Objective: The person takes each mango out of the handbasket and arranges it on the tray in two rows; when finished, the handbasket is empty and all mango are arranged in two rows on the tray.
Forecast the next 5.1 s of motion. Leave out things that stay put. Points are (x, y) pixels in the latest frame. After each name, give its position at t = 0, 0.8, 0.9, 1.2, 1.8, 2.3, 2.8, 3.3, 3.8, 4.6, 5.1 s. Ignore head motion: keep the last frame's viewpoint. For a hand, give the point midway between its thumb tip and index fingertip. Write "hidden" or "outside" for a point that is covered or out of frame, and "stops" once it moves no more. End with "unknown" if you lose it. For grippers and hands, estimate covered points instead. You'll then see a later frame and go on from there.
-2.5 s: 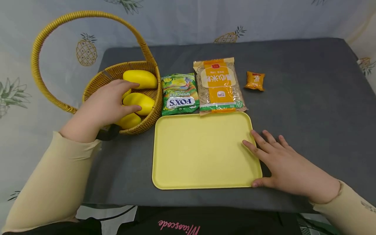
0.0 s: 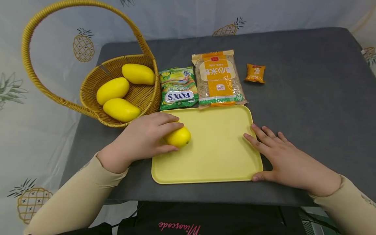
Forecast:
yellow mango: (175, 134) (169, 131) (169, 132) (167, 132) (167, 138) stops
yellow mango: (139, 74) (139, 74) (139, 74) (139, 74) (139, 74) (139, 74) (139, 74) (139, 78) (137, 69) (141, 68) (179, 102)
left hand: (179, 139) (168, 140) (168, 140) (164, 140) (130, 63) (132, 43) (132, 61) (139, 72) (133, 65) (136, 63) (176, 103)

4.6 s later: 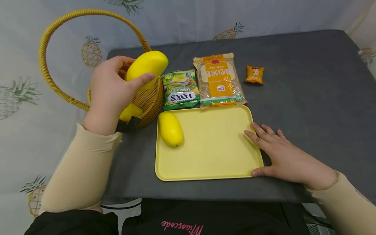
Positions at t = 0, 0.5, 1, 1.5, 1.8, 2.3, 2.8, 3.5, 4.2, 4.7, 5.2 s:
yellow mango: (146, 70) (181, 100) (213, 119) (223, 118) (222, 122) (224, 126) stops
yellow mango: (129, 112) (129, 112) (129, 112) (129, 112) (129, 112) (129, 112) (129, 112) (128, 110) (127, 109) (126, 105) (128, 103)
left hand: (142, 65) (178, 101) (211, 120) (222, 124) (223, 122) (223, 120) (222, 115) (142, 77) (128, 96) (136, 103) (136, 101)

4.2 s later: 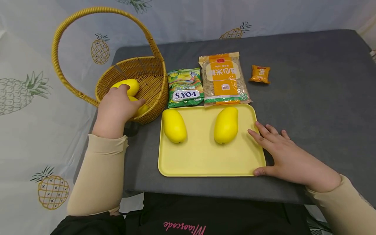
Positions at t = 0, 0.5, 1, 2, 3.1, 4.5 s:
yellow mango: (133, 106) (132, 102) (133, 100) (163, 110) (197, 150) (201, 150)
left hand: (134, 93) (141, 100) (142, 98) (169, 115) (208, 161) (208, 155)

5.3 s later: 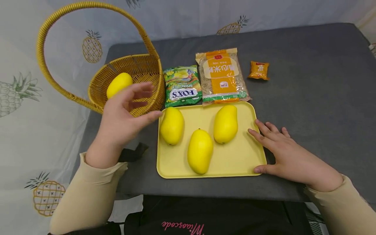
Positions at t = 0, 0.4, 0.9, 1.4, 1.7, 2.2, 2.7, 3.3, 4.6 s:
yellow mango: (119, 86) (119, 86) (119, 86) (122, 88) (128, 87) (138, 84) (138, 75) (147, 76) (250, 144)
left hand: (156, 100) (128, 62) (119, 55) (120, 73) (126, 76) (136, 74) (135, 64) (143, 65) (252, 144)

